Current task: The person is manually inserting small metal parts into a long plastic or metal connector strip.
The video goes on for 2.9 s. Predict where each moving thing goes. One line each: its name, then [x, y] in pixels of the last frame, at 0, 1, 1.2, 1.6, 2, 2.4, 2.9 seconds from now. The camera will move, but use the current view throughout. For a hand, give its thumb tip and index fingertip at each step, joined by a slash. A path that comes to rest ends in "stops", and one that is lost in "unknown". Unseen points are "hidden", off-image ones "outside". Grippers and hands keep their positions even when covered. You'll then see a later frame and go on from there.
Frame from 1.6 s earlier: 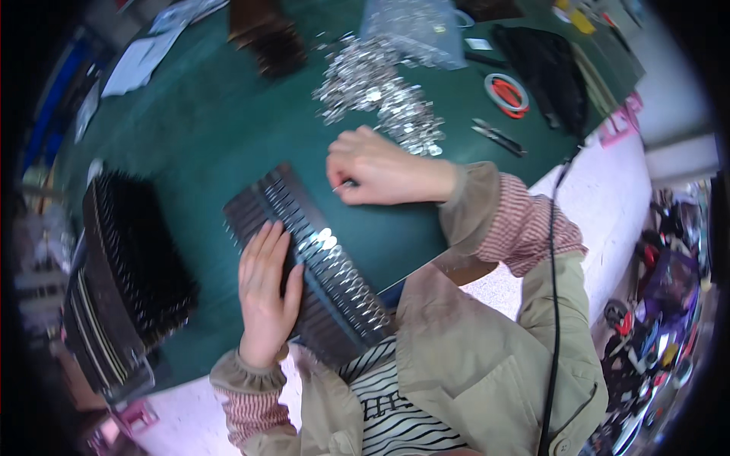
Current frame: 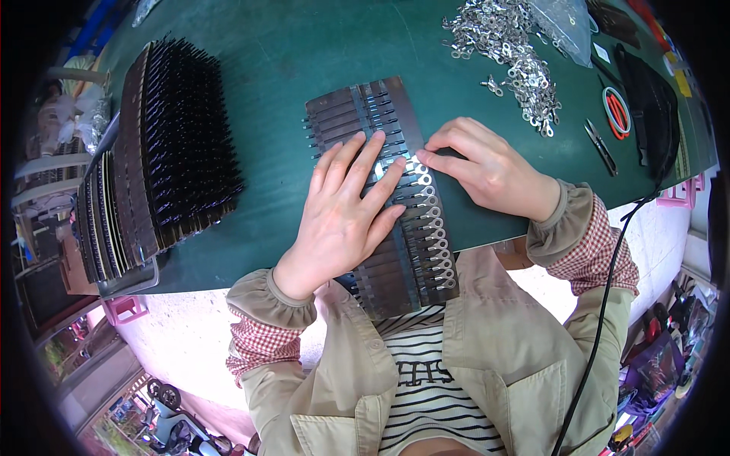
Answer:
silver ring terminal: hidden hidden [437, 133] [415, 158] [408, 157] [418, 156] [417, 156]
left hand: [393, 207]/[402, 160] [388, 203]/[383, 149] [389, 204]/[384, 150] [394, 204]/[385, 153] [391, 202]/[385, 150] [398, 210]/[400, 158] [400, 209]/[404, 159]
right hand: [451, 169]/[422, 156] [447, 121]/[447, 114] [443, 134]/[450, 127] [423, 158]/[426, 152] [417, 160]/[420, 155] [445, 164]/[429, 156] [451, 173]/[432, 159]

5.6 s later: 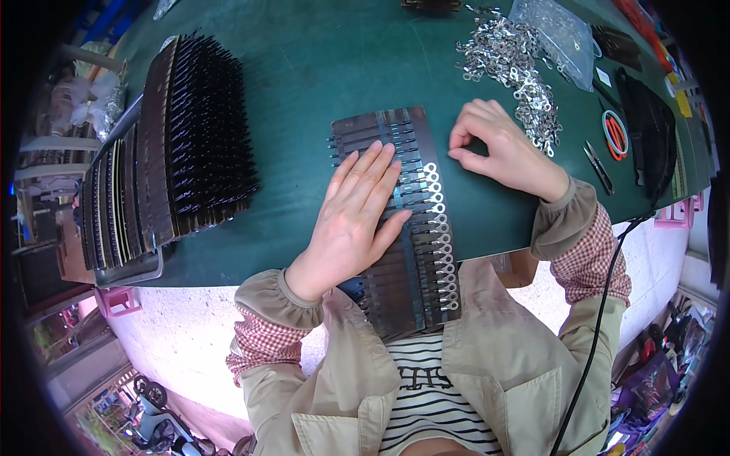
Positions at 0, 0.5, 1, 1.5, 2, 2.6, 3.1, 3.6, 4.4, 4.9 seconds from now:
silver ring terminal: [451, 154] [414, 158] [428, 157] [428, 157] [432, 163] stops
silver ring terminal: hidden hidden hidden hidden hidden hidden hidden [495, 91] [459, 116] [464, 127]
right hand: [458, 151]/[464, 145] [422, 161]/[425, 153] [455, 176]/[437, 162] [458, 175]/[435, 160] [458, 182]/[439, 165] unknown

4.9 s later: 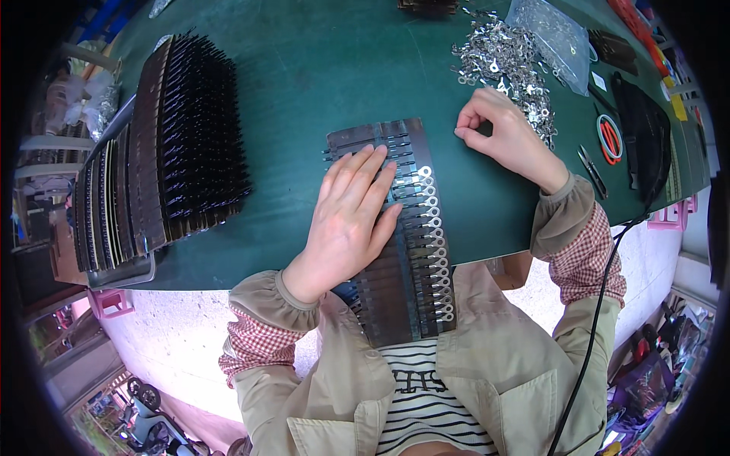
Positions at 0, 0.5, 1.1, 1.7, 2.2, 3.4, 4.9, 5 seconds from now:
silver ring terminal: [457, 131] [411, 162] [418, 162] [418, 161] [422, 168] stops
silver ring terminal: hidden hidden hidden hidden hidden [456, 111] [415, 159] [414, 159]
right hand: [460, 134]/[465, 128] [418, 163]/[426, 159] [451, 175]/[428, 161] [451, 176]/[425, 160] [452, 189]/[433, 171] [466, 117]/[466, 110] [421, 157]/[428, 151] [421, 157]/[427, 151]

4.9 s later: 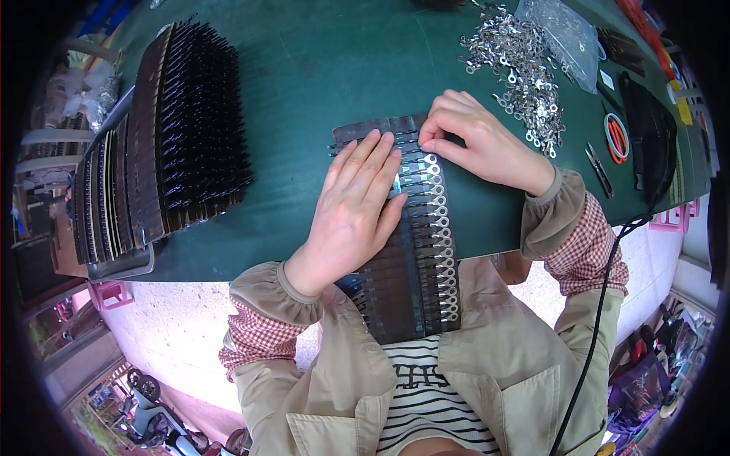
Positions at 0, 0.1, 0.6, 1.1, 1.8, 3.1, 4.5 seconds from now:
silver ring terminal: hidden hidden hidden hidden hidden [435, 138] [421, 143]
right hand: [428, 146]/[434, 140] [428, 147]/[434, 141] [426, 148]/[432, 140] [442, 153]/[437, 143] [461, 141]/[447, 124] [442, 141]/[448, 133] [448, 153]/[433, 142]

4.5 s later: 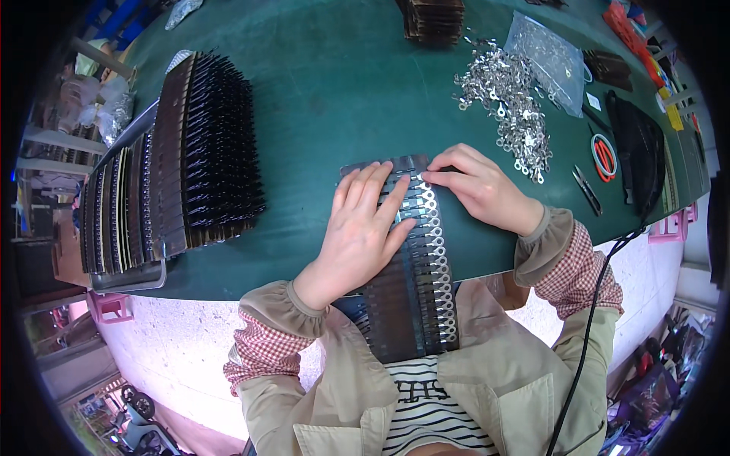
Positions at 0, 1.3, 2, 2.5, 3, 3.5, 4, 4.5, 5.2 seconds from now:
silver ring terminal: hidden [478, 124] [439, 141] [420, 166] [413, 168] [419, 168] [421, 168] [420, 167] [394, 97]
right hand: [445, 186]/[431, 176] [485, 128]/[483, 122] [445, 144]/[444, 140] [428, 169]/[434, 163] [421, 169]/[425, 164] [438, 177]/[430, 169] [449, 192]/[427, 171] [456, 195]/[429, 171] [460, 184]/[446, 163]

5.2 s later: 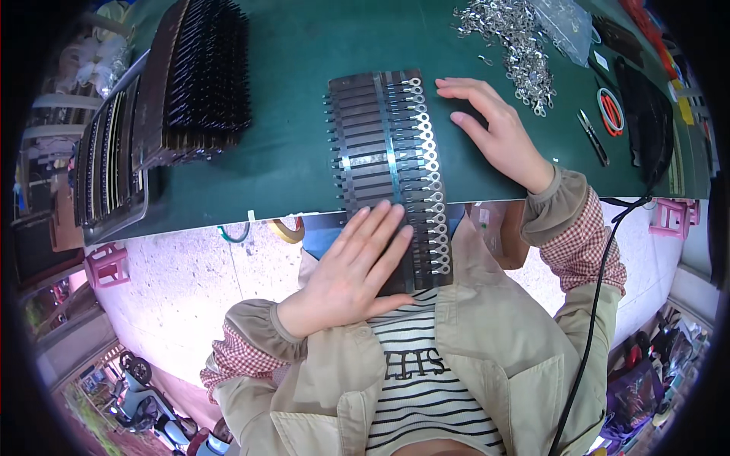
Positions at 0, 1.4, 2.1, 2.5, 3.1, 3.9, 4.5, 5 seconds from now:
dark slotted connector strip: [388, 177] [367, 110] stops
roll of yellow masking tape: [286, 230] [292, 239] [322, 242] [386, 237] [410, 229] [416, 243] [427, 229] [429, 233]
left hand: [408, 299]/[406, 228] [260, 231]/[267, 214] [316, 269]/[335, 263] [393, 263]/[410, 259] [412, 248]/[432, 244] [418, 245]/[439, 233] [417, 247]/[441, 243] unknown
right hand: [457, 113]/[442, 89] [447, 168]/[421, 151] [450, 178]/[422, 161] [450, 181]/[422, 163] [459, 160]/[447, 144] outside [399, 15]/[399, 15] [398, 18]/[399, 19]

